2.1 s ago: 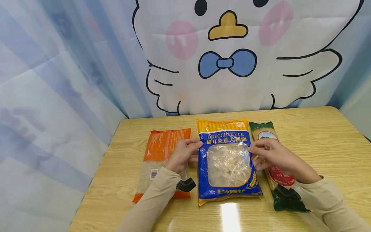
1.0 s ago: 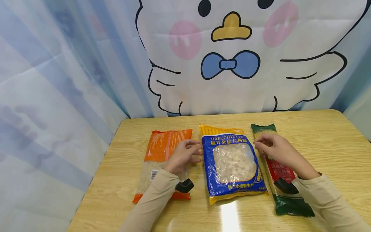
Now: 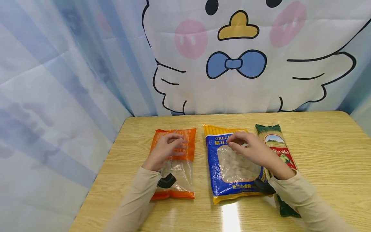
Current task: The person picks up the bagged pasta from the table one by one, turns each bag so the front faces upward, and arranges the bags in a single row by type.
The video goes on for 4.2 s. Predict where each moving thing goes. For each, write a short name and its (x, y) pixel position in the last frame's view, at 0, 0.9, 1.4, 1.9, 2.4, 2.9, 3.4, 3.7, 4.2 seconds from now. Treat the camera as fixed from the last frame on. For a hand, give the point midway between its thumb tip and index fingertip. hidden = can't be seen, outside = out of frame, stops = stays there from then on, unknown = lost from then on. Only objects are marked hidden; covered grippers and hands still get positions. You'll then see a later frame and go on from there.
left hand: (185, 138) (166, 144) (158, 144) (149, 143) (151, 144) (155, 143) (156, 148) stops
right hand: (228, 144) (206, 158) (198, 160) (189, 165) (190, 166) (191, 169) (192, 168) (192, 167) (193, 164)

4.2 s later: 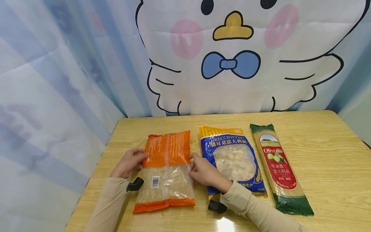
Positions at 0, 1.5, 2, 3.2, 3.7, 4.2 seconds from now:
orange and clear Pastatime pasta bag: (166, 168) (174, 162) (179, 163) (189, 167) (189, 166) (190, 160)
left hand: (149, 152) (157, 147) (165, 149) (182, 131) (183, 135) (182, 127)
right hand: (189, 166) (192, 150) (187, 147) (184, 146) (180, 149) (181, 144)

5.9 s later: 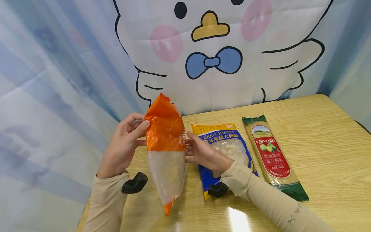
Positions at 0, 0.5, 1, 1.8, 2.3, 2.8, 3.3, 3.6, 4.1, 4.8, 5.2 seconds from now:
orange and clear Pastatime pasta bag: (166, 152) (163, 153) (164, 157) (167, 155) (169, 152) (170, 155) (171, 157) (170, 160) (168, 161) (166, 165) (165, 166)
left hand: (150, 122) (140, 124) (140, 128) (137, 134) (139, 137) (146, 142) (146, 143) (145, 145) (145, 146) (146, 149) (147, 151)
right hand: (183, 137) (183, 142) (185, 144) (190, 139) (191, 137) (191, 140) (192, 141) (191, 142) (190, 145) (187, 152) (187, 151)

